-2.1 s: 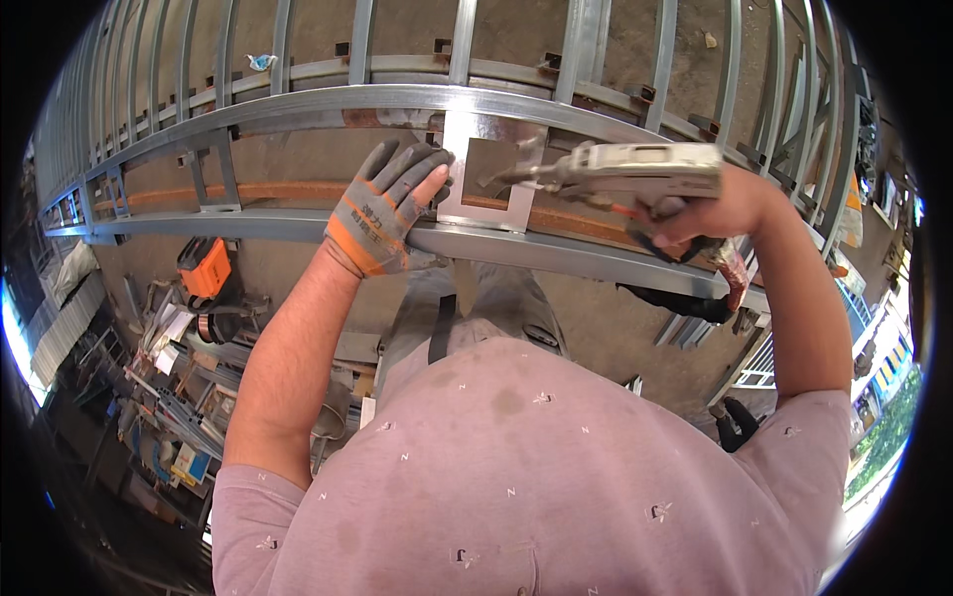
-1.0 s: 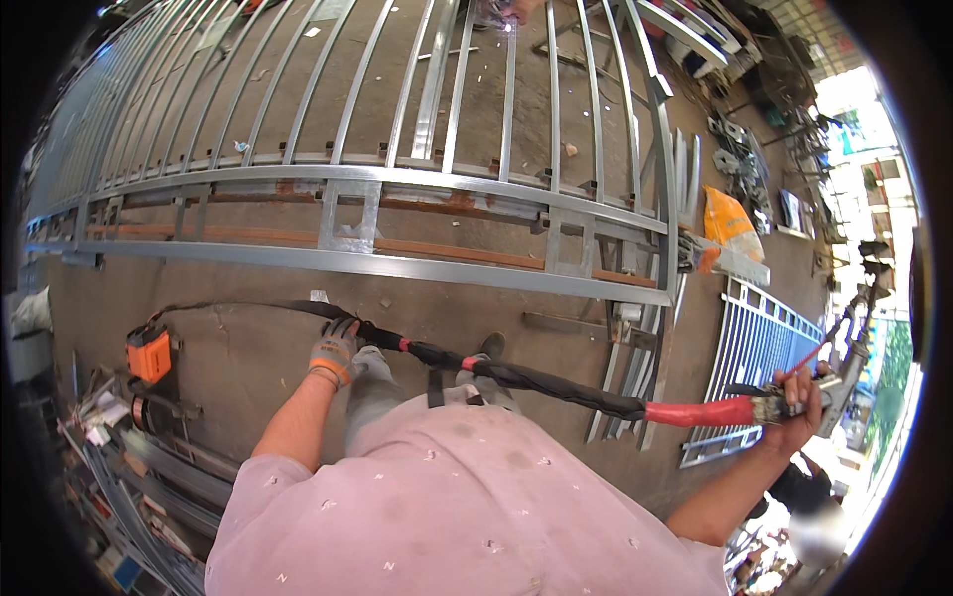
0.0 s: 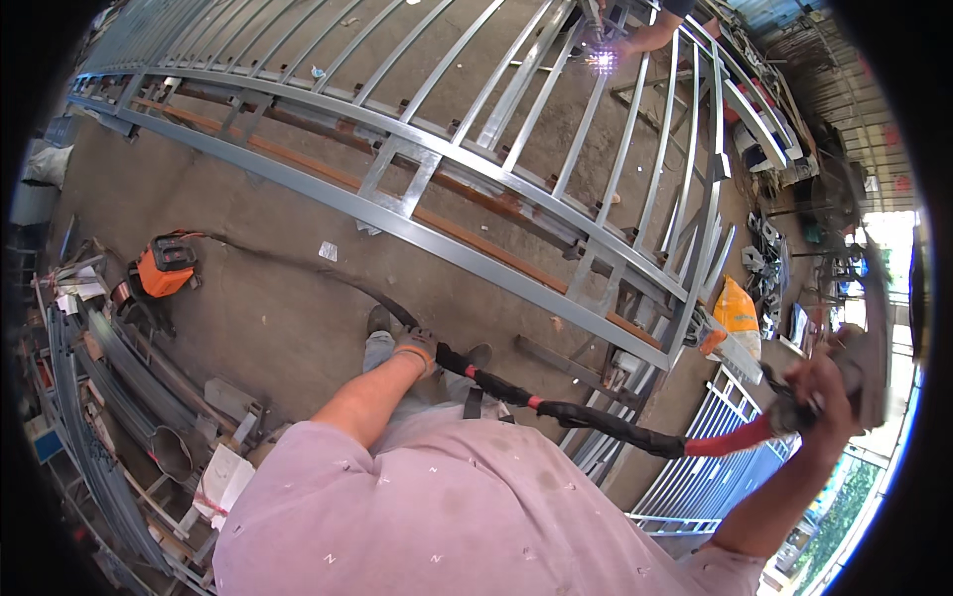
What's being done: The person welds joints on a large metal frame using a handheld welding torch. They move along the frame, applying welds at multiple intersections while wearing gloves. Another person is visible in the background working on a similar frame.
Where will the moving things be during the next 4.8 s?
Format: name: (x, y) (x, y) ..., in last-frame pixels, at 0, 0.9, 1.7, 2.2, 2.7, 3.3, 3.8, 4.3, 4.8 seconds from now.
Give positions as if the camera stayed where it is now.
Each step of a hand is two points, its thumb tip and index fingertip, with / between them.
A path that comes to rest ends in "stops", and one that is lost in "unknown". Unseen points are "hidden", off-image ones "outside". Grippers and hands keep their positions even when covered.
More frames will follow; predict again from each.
silver handheld welding torch: (861, 365) (479, 225) (481, 225) (486, 226) (489, 228) (495, 230) (435, 198) stops
black and red torch cable: (484, 380) (440, 289) (443, 284) (444, 286) (446, 287) (448, 287) (412, 271) stops
left hand: (426, 360)/(425, 340) (445, 227)/(436, 184) (443, 229)/(438, 187) (446, 225)/(437, 186) (445, 222)/(437, 186) (445, 224)/(437, 186) (413, 210)/(399, 169) stops
right hand: (819, 356)/(810, 346) (488, 252)/(488, 226) (487, 252)/(493, 227) (492, 254)/(498, 230) (494, 257)/(502, 232) (498, 265)/(504, 231) (449, 230)/(446, 198) stops

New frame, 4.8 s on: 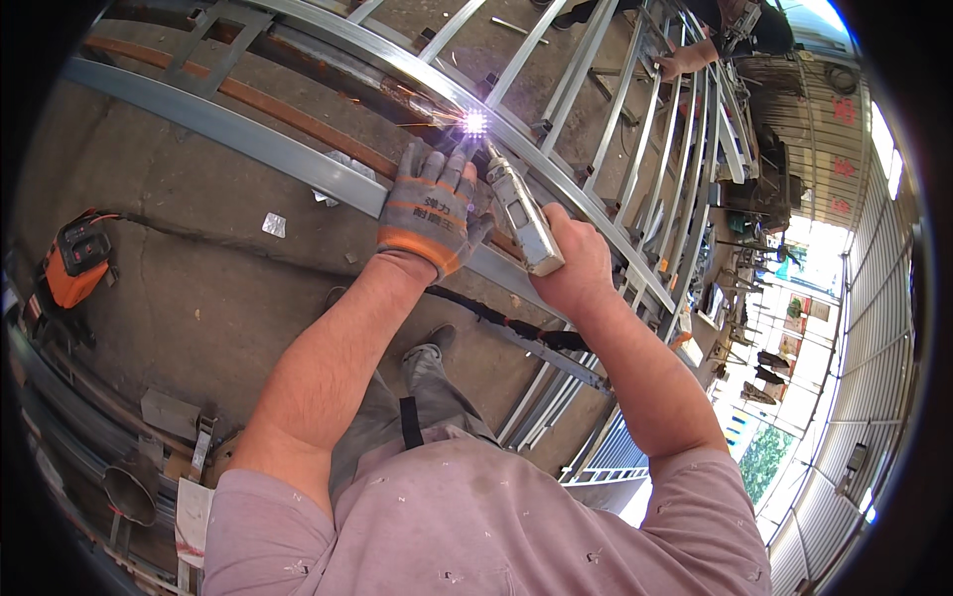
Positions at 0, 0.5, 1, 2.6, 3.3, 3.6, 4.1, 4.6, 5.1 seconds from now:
silver handheld welding torch: (523, 216) (526, 220) (527, 224) (613, 372) (706, 428) (752, 367) (664, 322) (647, 319) (641, 323)
black and red torch cable: (479, 308) (480, 308) (485, 308) (536, 356) (595, 412) (631, 416) (684, 365) (604, 312) (599, 306)
left hand: (483, 216)/(465, 162) (485, 218)/(464, 163) (484, 218)/(465, 161) (465, 228)/(476, 189) (562, 326)/(603, 294) (542, 321)/(593, 289) (549, 328)/(595, 297) (547, 339)/(593, 299) (546, 342)/(597, 300)
right hand: (537, 254)/(542, 224) (541, 257)/(547, 229) (541, 262)/(546, 229) (591, 384)/(600, 371) (689, 434)/(690, 427) (736, 385)/(733, 376) (671, 351)/(661, 338) (664, 347)/(648, 330) (660, 348)/(643, 331)

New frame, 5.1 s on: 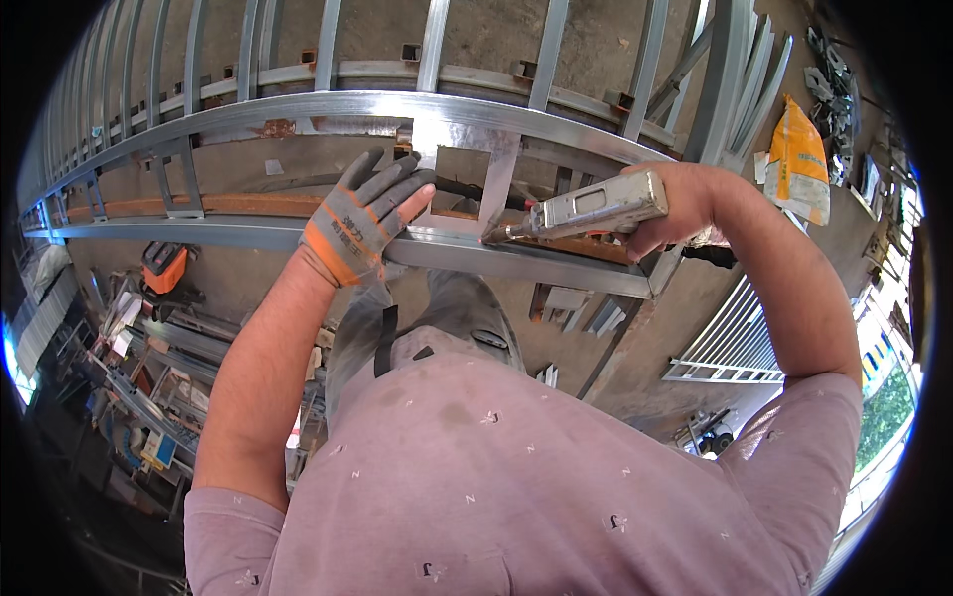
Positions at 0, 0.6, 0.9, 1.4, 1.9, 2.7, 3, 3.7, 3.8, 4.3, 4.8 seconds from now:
silver handheld welding torch: (596, 207) (592, 209) (593, 210) (599, 212) (605, 215) (613, 219) (610, 200) (535, 201) stops
right hand: (636, 266)/(613, 223) (633, 260)/(600, 229) (633, 267)/(608, 228) (639, 264)/(607, 229) (642, 268)/(615, 228) (651, 272)/(630, 230) (637, 261)/(609, 226) (566, 265)/(545, 219) (565, 257)/(533, 219) (566, 262)/(545, 217) (572, 265)/(559, 216)

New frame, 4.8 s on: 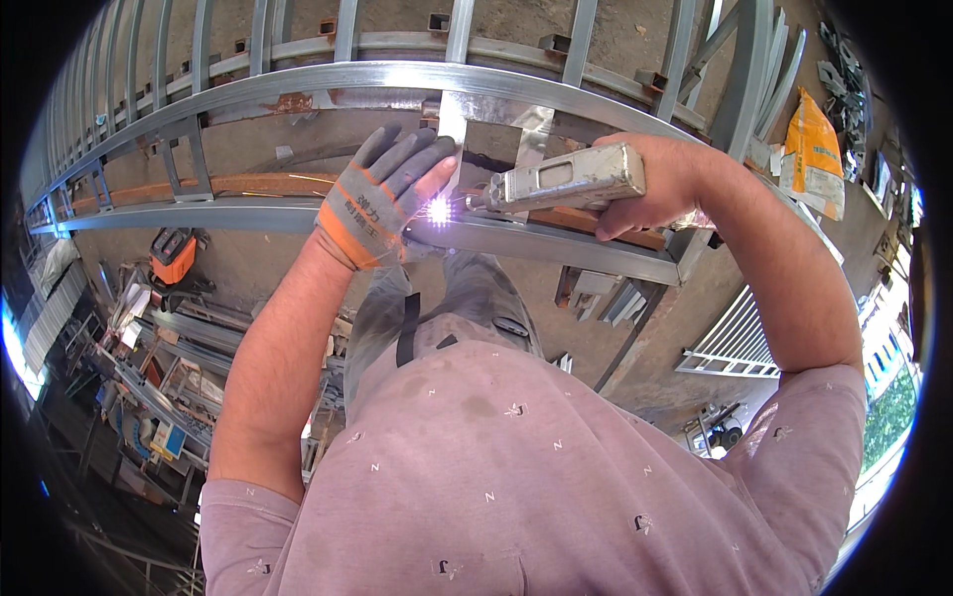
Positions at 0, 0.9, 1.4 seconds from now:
silver handheld welding torch: (569, 179) (590, 189) (591, 181)
black and red torch cable: (485, 162) (488, 171) (703, 272)

